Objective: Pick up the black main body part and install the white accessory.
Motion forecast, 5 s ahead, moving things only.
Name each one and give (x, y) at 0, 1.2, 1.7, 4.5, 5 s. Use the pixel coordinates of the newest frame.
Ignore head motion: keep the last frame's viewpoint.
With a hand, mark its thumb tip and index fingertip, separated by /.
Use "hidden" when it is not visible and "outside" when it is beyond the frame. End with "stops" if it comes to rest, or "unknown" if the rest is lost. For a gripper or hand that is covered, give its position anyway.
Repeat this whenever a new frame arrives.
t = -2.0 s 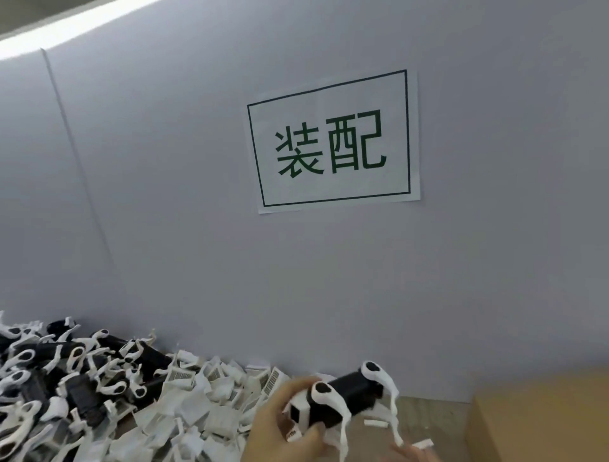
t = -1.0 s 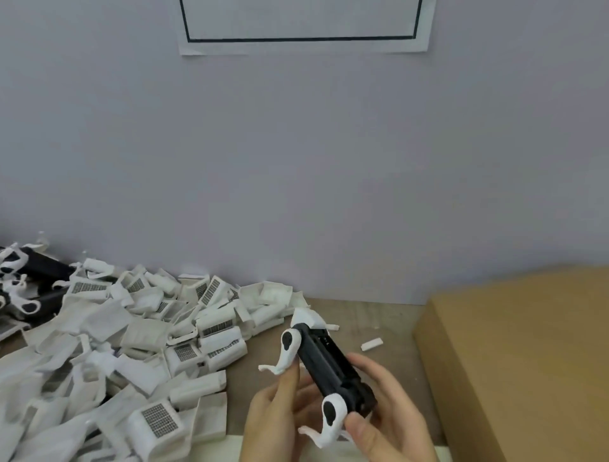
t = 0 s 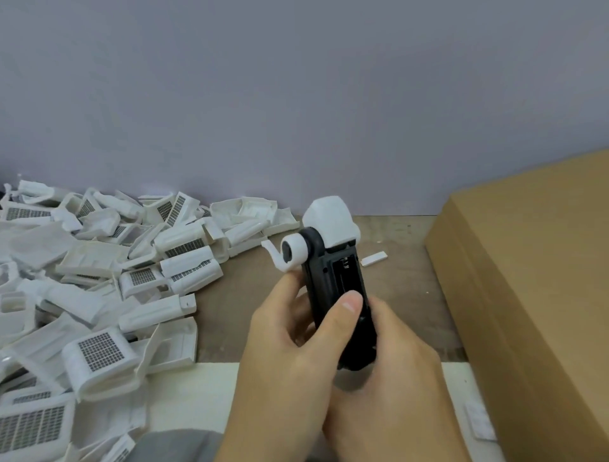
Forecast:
black robot dog body with white legs: (335, 291) (370, 320) (266, 291) (195, 272) (177, 265)
left hand: (362, 303)/(361, 273) (372, 341)/(385, 299) (336, 276)/(295, 275) (164, 256)/(207, 233) unknown
right hand: (313, 367)/(313, 296) (408, 283)/(403, 246) (320, 322)/(315, 319) (306, 368)/(281, 347) unknown

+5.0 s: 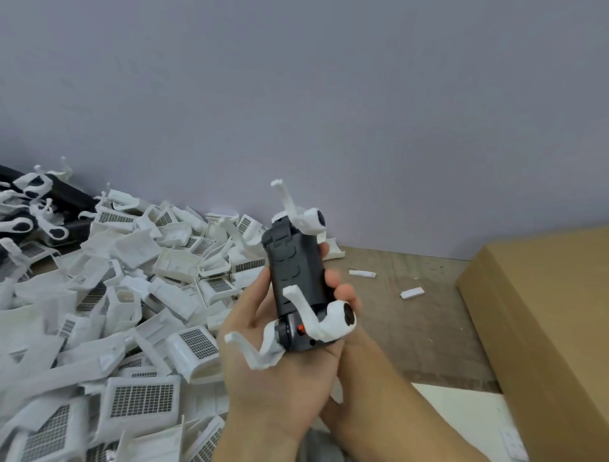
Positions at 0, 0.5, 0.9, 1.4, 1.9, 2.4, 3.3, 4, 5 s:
black robot dog body with white legs: (284, 279) (275, 272) (329, 297) (332, 297) (392, 315) (388, 320) (413, 319) (412, 311) (418, 302)
white vented plastic cover: hidden (345, 315) (415, 300) (434, 315) (410, 316) (392, 327) (413, 323) (411, 314) (435, 289)

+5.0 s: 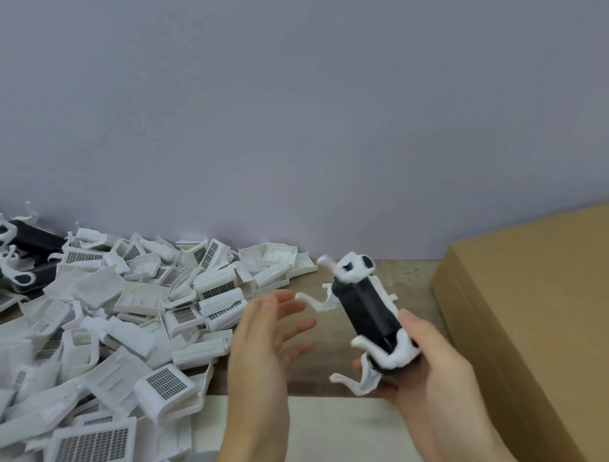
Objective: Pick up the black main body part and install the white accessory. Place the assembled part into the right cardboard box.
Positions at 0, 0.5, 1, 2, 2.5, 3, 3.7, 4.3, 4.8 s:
black robot dog body with white legs: (368, 314) (335, 351) (349, 313) hidden hidden hidden hidden hidden hidden
white vented plastic cover: (384, 299) (336, 348) (356, 297) hidden hidden hidden hidden hidden hidden
black robot dog body with white legs: (38, 276) (38, 276) (38, 276) (38, 276) (38, 276) (76, 250) (159, 192) (327, 294) (327, 308)
left hand: (269, 295)/(296, 293) (291, 304)/(311, 304) (228, 280)/(265, 292) (272, 241)/(291, 240) (48, 236)/(51, 228) (42, 272)/(42, 277) (157, 192)/(164, 206) (339, 308)/(335, 288) (341, 298)/(347, 296)
right hand: (380, 311)/(363, 340) (354, 387)/(325, 324) (354, 346)/(350, 310) (370, 339)/(352, 326) (358, 344)/(339, 335) (352, 341)/(331, 338) (353, 339)/(335, 334) (304, 349)/(341, 287) (306, 366)/(322, 309)

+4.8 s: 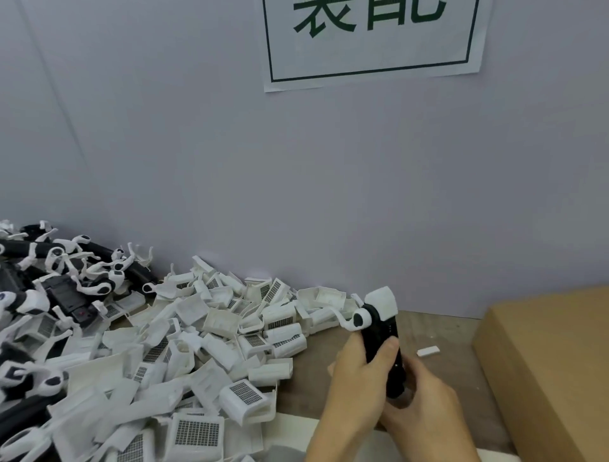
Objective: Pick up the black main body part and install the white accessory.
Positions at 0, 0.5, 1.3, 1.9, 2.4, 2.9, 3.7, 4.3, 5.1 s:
black robot dog body with white legs: (383, 345) (409, 370) (338, 326) (368, 342) (371, 342) (365, 343) (363, 345) (305, 324) (274, 297)
white vented plastic cover: (270, 371) (270, 371) (270, 371) (270, 371) (270, 371) (270, 371) (270, 371) (270, 371) (337, 362)
left hand: (392, 339)/(398, 337) (392, 379)/(411, 352) (351, 304)/(352, 321) (353, 322)/(383, 338) (351, 319)/(376, 323) (350, 321)/(373, 337) (350, 325)/(374, 344) (289, 312)/(318, 306) (258, 291)/(283, 272)
right hand: (360, 395)/(375, 347) (402, 352)/(410, 330) (379, 369)/(371, 367) (362, 378)/(355, 360) (369, 379)/(356, 361) (364, 384)/(362, 370) (368, 385)/(357, 362) (362, 395)/(352, 375) (336, 365)/(343, 373)

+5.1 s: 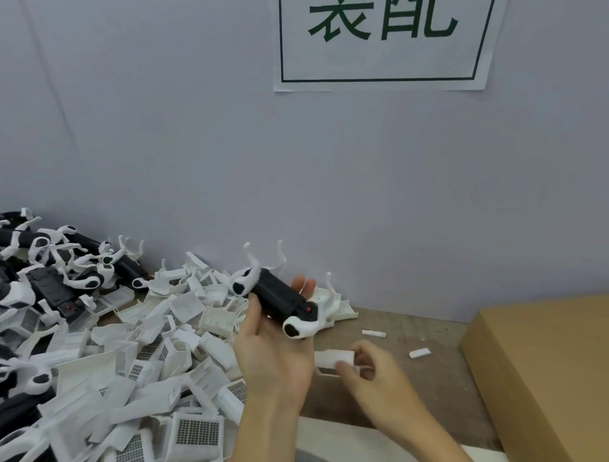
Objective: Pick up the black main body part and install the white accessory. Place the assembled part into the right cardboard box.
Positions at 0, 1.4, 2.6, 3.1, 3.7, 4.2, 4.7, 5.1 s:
black robot dog body with white legs: (281, 297) (394, 350) (395, 341) (412, 345) (408, 334) (405, 352) (397, 357) (383, 361)
white vented plastic cover: (334, 362) (393, 353) (394, 342) (410, 347) (409, 324) (403, 337) (396, 352) (384, 349)
left hand: (264, 291)/(287, 273) (395, 332)/(398, 327) (387, 331)/(403, 339) (406, 346)/(411, 335) (375, 317)/(398, 340) (351, 310)/(373, 319) (375, 336)/(373, 317) (351, 315)/(356, 332)
right hand: (336, 365)/(342, 373) (397, 348)/(393, 329) (400, 342)/(393, 336) (426, 335)/(402, 337) (398, 344)/(405, 323) (427, 343)/(396, 360) (408, 383)/(399, 337) (392, 392)/(391, 378)

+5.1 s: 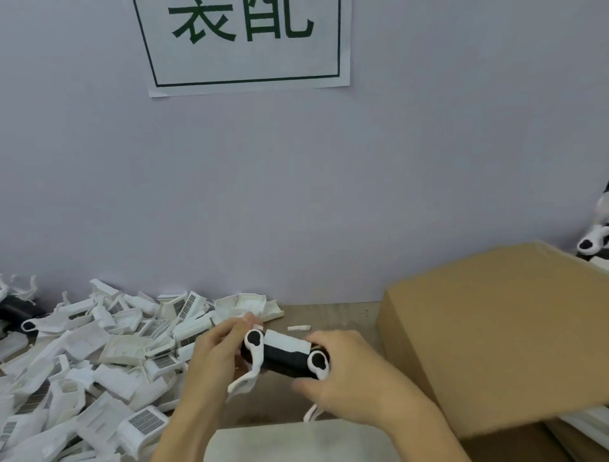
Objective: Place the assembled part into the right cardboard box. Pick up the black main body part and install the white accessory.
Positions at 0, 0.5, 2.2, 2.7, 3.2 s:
black robot dog body with white legs: (285, 354) (510, 208) hidden hidden hidden
left hand: (252, 315)/(263, 331) (257, 323)/(284, 323) outside outside outside
right hand: (293, 383)/(292, 370) (501, 223)/(478, 225) unknown

